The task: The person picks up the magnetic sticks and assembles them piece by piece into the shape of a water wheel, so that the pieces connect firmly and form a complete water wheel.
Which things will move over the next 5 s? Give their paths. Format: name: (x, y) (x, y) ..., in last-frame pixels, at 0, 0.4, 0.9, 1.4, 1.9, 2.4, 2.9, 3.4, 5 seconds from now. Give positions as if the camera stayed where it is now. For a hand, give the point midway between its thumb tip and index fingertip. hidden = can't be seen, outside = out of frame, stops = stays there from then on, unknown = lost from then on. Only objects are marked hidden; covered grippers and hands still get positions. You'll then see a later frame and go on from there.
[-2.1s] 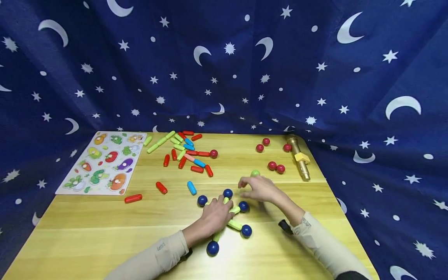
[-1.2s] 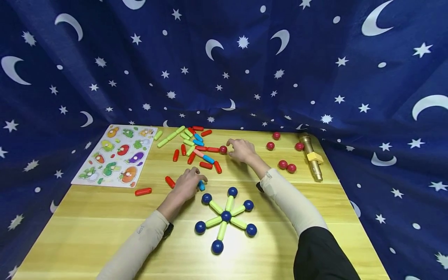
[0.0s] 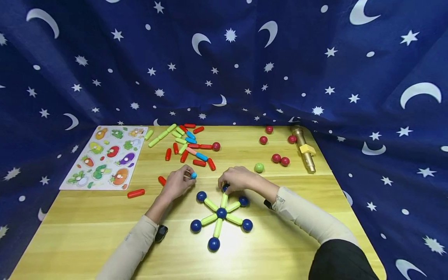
magnetic wheel frame of green spokes and blue balls: (221, 213) (221, 208) (221, 210) (220, 212) (218, 207) (219, 204) stops
blue magnetic stick: (193, 176) (215, 195) (221, 205) (220, 206) (218, 202) (220, 199) (218, 200) hidden hidden
red magnetic ball: (216, 146) (216, 146) (216, 146) (215, 145) (220, 149) (219, 190) (219, 193) (220, 192) (222, 195)
red magnetic stick: (162, 180) (162, 180) (162, 180) (162, 180) (162, 180) (162, 180) (162, 180) (165, 183) (202, 192)
red magnetic stick: (136, 193) (136, 193) (136, 193) (136, 193) (136, 193) (136, 193) (136, 193) (136, 193) (154, 183)
left hand: (199, 180) (221, 199) (229, 211) (227, 213) (226, 208) (225, 203) (225, 201) (172, 186) (162, 186)
right hand: (227, 193) (229, 189) (231, 191) (216, 146) (219, 149) (221, 193) (222, 197) (222, 197) (224, 200)

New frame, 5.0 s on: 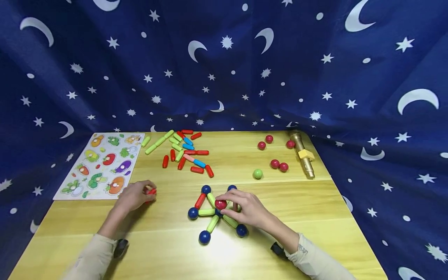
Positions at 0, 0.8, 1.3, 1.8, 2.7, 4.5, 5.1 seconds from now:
magnetic wheel frame of green spokes and blue balls: (219, 212) (214, 217) (214, 218) (213, 220) (213, 221) (215, 217) (214, 217)
red magnetic ball: (221, 204) (214, 209) (211, 206) (210, 209) (210, 207) (215, 209) (213, 209)
red magnetic stick: (200, 201) (191, 218) (192, 227) (197, 239) (230, 238) stops
red magnetic stick: (151, 191) (204, 192) (193, 204) (183, 219) (203, 243) stops
red magnetic stick: (197, 170) (197, 170) (197, 170) (199, 175) (202, 186) (204, 240) (204, 240)
left hand: (159, 194) (213, 194) (210, 197) unknown
right hand: (223, 209) (215, 216) (212, 212) (211, 215) (210, 214) (216, 213) (215, 214)

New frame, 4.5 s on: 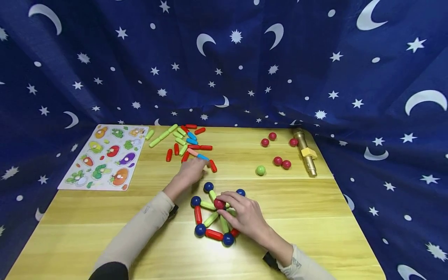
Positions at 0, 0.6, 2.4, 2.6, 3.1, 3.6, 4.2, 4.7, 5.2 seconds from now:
red magnetic stick: (235, 232) (235, 232) hidden hidden hidden hidden hidden (230, 194) (231, 196)
red magnetic stick: (214, 235) (214, 235) (214, 235) (214, 235) (214, 235) (214, 235) (239, 230) hidden hidden
red magnetic stick: (198, 215) (198, 215) (198, 215) (198, 215) (198, 215) (198, 215) (215, 236) (230, 241) (231, 241)
red magnetic stick: (213, 166) hidden (195, 212) (195, 212) (195, 212) (195, 212) (197, 218) (204, 237) (206, 239)
red magnetic stick: (185, 157) (185, 157) (185, 157) (185, 155) (181, 154) (201, 186) (201, 198) (196, 212) (196, 214)
blue magnetic stick: (203, 158) hidden (193, 169) stops

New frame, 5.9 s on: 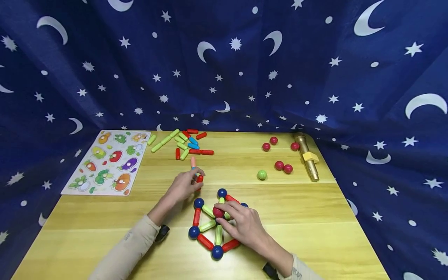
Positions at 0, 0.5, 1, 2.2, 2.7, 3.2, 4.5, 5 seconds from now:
magnetic wheel frame of green spokes and blue balls: (219, 221) (219, 221) (220, 222) (225, 206) stops
red magnetic ball: (218, 212) (218, 212) (218, 213) (222, 197) (225, 195) (228, 195) stops
red magnetic stick: (232, 199) (232, 199) (232, 199) (225, 184) stops
red magnetic stick: (205, 242) (205, 242) (205, 242) (227, 230) stops
red magnetic stick: (197, 217) (197, 217) (197, 217) (206, 216) stops
red magnetic stick: (199, 180) (210, 193) (214, 200) (209, 190) stops
red magnetic stick: (178, 154) (178, 154) (178, 154) (178, 154) (178, 154) hidden (220, 186) (220, 189)
left hand: (206, 181) (217, 192) (224, 200) (220, 185) (220, 185) unknown
right hand: (220, 217) (220, 218) (219, 219) (224, 201) (227, 198) (230, 199) (234, 201) (235, 201)

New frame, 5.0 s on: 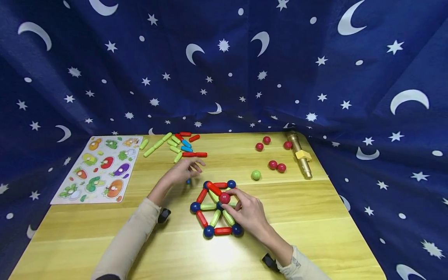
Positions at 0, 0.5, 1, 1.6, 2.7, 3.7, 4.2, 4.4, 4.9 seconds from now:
red magnetic stick: (214, 189) (214, 189) (214, 189) (214, 189) (214, 189) (214, 189) (209, 201) stops
red magnetic stick: (201, 155) (203, 156) (205, 161) (199, 197) (198, 200) (196, 207) hidden hidden hidden
green magnetic ball: (256, 175) (256, 175) (256, 175) (256, 175) (201, 178) (195, 199) (195, 201) (195, 205) (195, 204)
left hand: (207, 171) (204, 156) (209, 162) (202, 205) (202, 207) (202, 210) (200, 213) (200, 216) (197, 175)
right hand: (228, 203) (226, 203) (226, 202) (227, 202) (204, 180) (200, 200) (227, 206) stops

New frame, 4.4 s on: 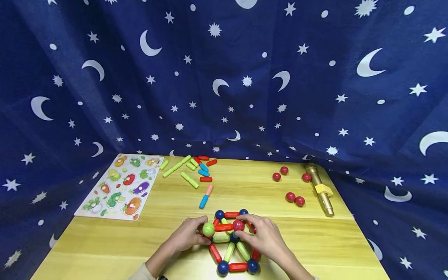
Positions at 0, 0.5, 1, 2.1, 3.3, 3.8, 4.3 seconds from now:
blue magnetic stick: (204, 201) (202, 204) hidden (234, 213) stops
pink magnetic stick: (209, 190) (210, 188) (208, 184) hidden (222, 209) stops
red magnetic ball: (290, 198) (290, 198) (290, 198) (290, 198) (291, 196) (264, 197) (228, 198)
left hand: (213, 242) (213, 197) (212, 192) unknown
right hand: (241, 230) (241, 231) (241, 231) (244, 234) (288, 203) unknown

